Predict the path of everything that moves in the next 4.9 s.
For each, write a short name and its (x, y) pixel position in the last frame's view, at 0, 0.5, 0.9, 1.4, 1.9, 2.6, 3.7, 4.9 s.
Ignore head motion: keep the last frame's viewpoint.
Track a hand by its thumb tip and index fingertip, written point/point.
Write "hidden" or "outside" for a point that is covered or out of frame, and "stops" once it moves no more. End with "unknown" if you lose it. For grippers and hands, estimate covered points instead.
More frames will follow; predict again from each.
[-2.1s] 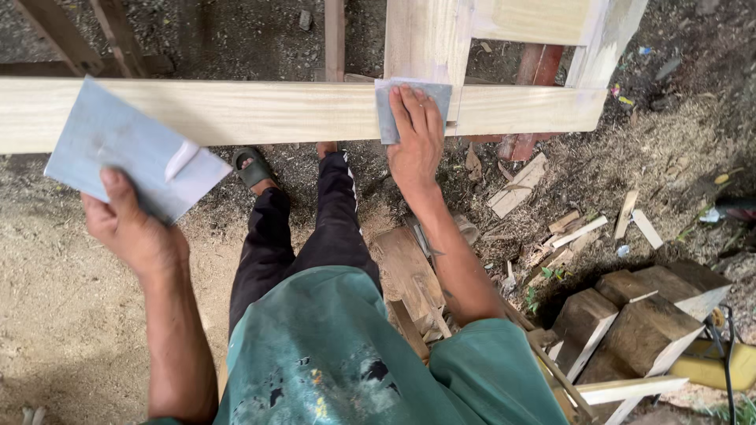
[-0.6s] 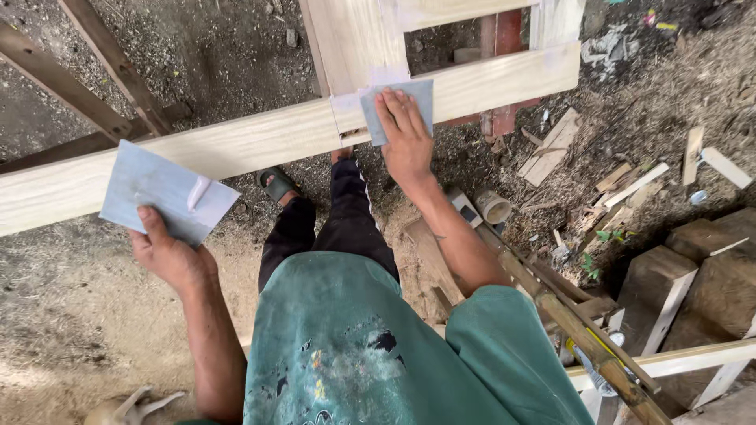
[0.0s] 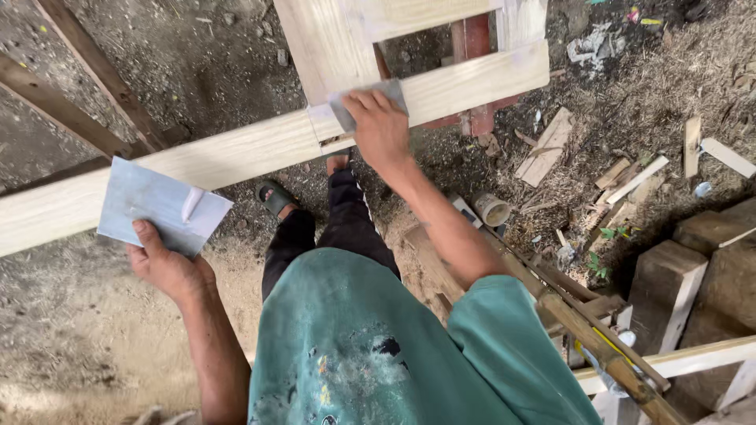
large metal plate with putty: (162, 208) (160, 219) (205, 208) (243, 154) (269, 98) outside (517, 50) outside
small metal scraper: (367, 104) (403, 66) (409, 75) (386, 138) (368, 138) (430, 30) (668, 25) outside
left hand: (138, 220)/(142, 210) (137, 239)/(140, 224) (185, 228)/(182, 213) (235, 184)/(232, 160) (263, 129)/(259, 102) outside (521, 67)/(488, 57) outside
right hand: (357, 110)/(345, 94) (418, 60)/(401, 62) (430, 68)/(404, 77) (366, 150)/(361, 133) (344, 155)/(338, 138) (418, 40)/(421, 30) (646, 41)/(650, 28) outside

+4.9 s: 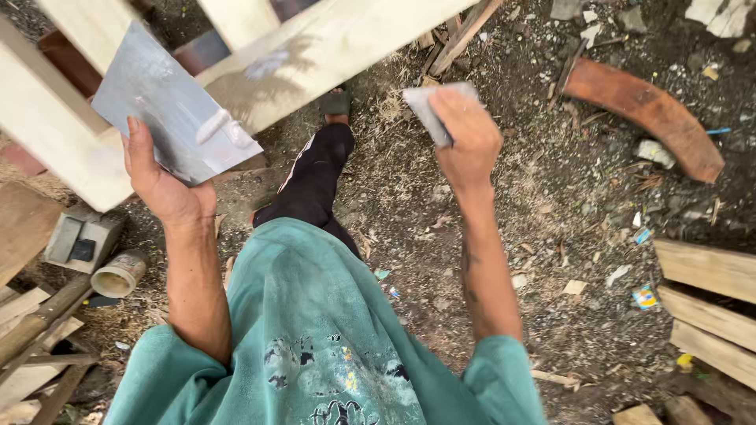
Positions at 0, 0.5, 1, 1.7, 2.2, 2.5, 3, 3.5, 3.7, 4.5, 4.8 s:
large metal plate with putty: (169, 106) (212, 33) (241, 38) (210, 74) (312, 133) (367, 111) (290, 102) (277, 101) (282, 95) (279, 96) (356, 15)
small metal scraper: (439, 111) outside outside outside outside outside outside outside outside outside outside
left hand: (128, 125)/(128, 94) (184, 48)/(176, 33) (213, 53)/(201, 42) (193, 101)/(181, 86) (314, 170)/(292, 151) (358, 136)/(343, 122) (280, 119)/(267, 116) (263, 118)/(253, 111) (265, 109)/(253, 99) (260, 115)/(245, 98) (341, 29)/(323, 16)
right hand: (430, 108)/(432, 96) outside outside outside outside outside outside outside outside outside outside

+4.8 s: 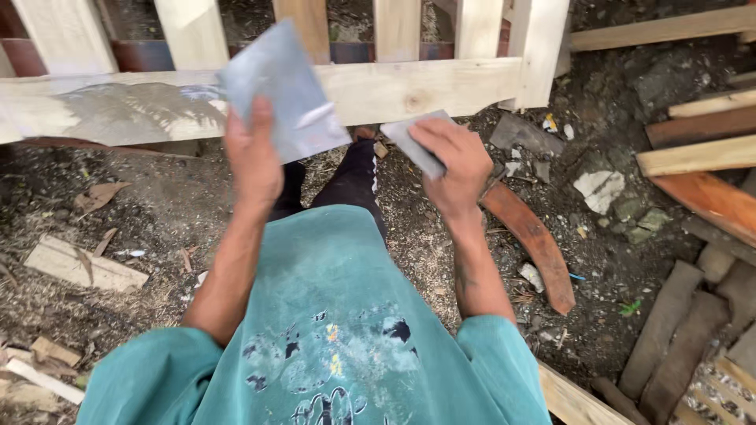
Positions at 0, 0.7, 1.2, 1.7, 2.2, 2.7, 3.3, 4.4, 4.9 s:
large metal plate with putty: (283, 92) (396, 50) (342, 68) (328, 86) (313, 85) (290, 89) (238, 120) (247, 90) (387, 70)
small metal scraper: (419, 142) (460, 134) (472, 100) (459, 91) (464, 90) (466, 76) (498, 32) (409, 170) (433, 202)
left hand: (263, 98)/(259, 79) (380, 53)/(375, 33) (326, 78)/(316, 49) (307, 91)/(297, 63) (294, 87)/(288, 61) (265, 102)/(261, 71) (216, 134)/(210, 107) (207, 105)/(219, 65) (367, 78)/(354, 44)
right hand: (415, 142)/(413, 129) (477, 138)/(467, 122) (467, 108)/(467, 95) (476, 80)/(462, 79) (463, 105)/(458, 77) (480, 78)/(471, 70) (456, 24)/(458, 20) (402, 184)/(407, 161) (455, 197)/(445, 186)

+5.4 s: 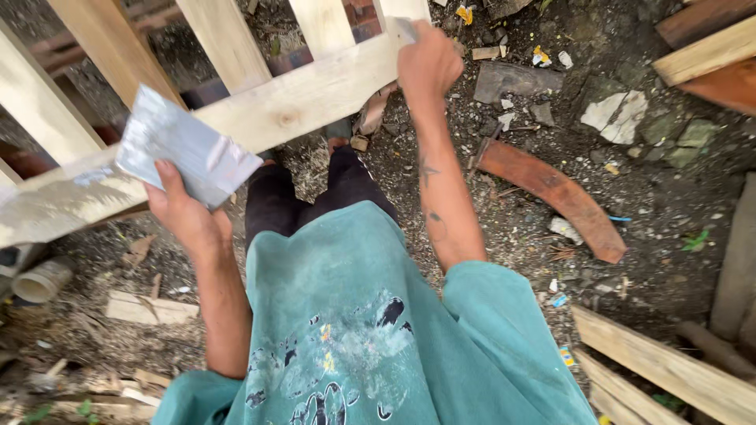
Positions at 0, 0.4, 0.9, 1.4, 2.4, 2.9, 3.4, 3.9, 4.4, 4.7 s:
large metal plate with putty: (184, 148) (140, 91) outside outside (400, 107) outside outside outside (100, 51) (264, 144)
small metal scraper: (405, 32) (389, 67) (405, 52) (403, 76) (488, 162) outside outside outside outside outside
left hand: (159, 162)/(149, 141) (111, 91)/(110, 75) outside outside (389, 132)/(381, 105) (69, 2)/outside outside outside (73, 60)/(66, 51) (249, 162)/(235, 150)
right hand: (422, 49)/(414, 30) (373, 86)/(388, 48) (420, 63)/(416, 50) (410, 99)/(408, 76) (467, 175)/(472, 157) outside outside outside outside outside

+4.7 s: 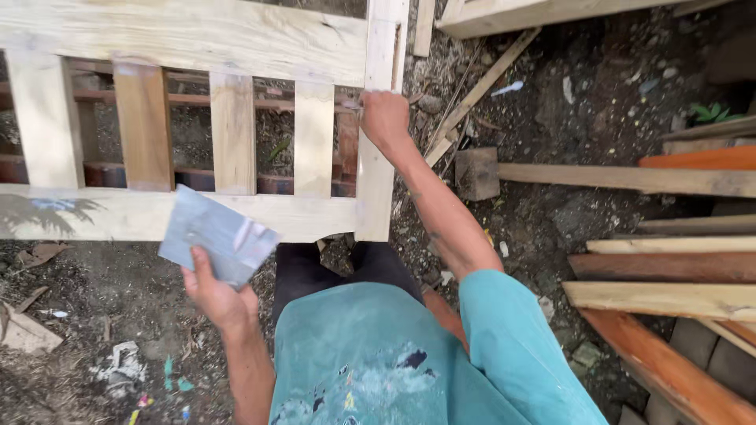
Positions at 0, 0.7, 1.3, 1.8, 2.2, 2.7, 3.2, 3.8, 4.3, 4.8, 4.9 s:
large metal plate with putty: (217, 236) (302, 218) (352, 219) (335, 315) (390, 257) (373, 215) (369, 139) (375, 211) (376, 210) (375, 144) (377, 131)
small metal scraper: (354, 104) (394, 232) (446, 187) (385, 64) (392, 63) (395, 57) (419, 74) (392, 57) (384, 33) (428, 64) (425, 67)
left hand: (195, 248)/(190, 230) (290, 247)/(279, 217) (364, 247)/(352, 233) (354, 339)/(333, 337) (405, 277)/(391, 278) (387, 233)/(367, 236) (381, 151)/(365, 150) (386, 223)/(371, 227) (389, 225)/(373, 227) (386, 155)/(368, 157) (389, 139)/(372, 142)
right hand: (367, 109)/(363, 102) (393, 235)/(396, 233) (450, 204)/(437, 199) (393, 46)/(377, 56) (414, 58)/(391, 73) (392, 61)/(386, 69) (428, 87)/(412, 93) (403, 61)/(379, 69) (381, 41)/(376, 43) (434, 78)/(418, 75) (439, 84)/(420, 83)

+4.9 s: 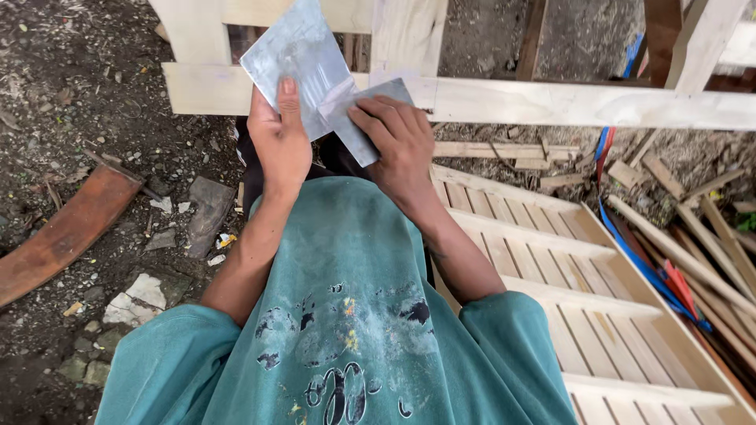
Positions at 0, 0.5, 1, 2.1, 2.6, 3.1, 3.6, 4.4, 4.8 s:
large metal plate with putty: (300, 68) (219, 37) (238, 83) (264, 25) outside outside outside outside outside
small metal scraper: (373, 119) (436, 94) (414, 120) (326, 133) (460, 31) (401, 40) (456, 30) (395, 19) (437, 14)
left hand: (290, 84)/(286, 63) (198, 44)/(189, 18) (217, 95)/(212, 75) (242, 40)/(243, 21) outside outside outside outside outside
right hand: (357, 138)/(356, 115) (449, 93)/(441, 84) (416, 119)/(411, 113) (351, 141)/(332, 123) (465, 47)/(477, 32) (389, 52)/(410, 39) (446, 49)/(457, 38) (385, 54)/(397, 26) (445, 36)/(447, 22)

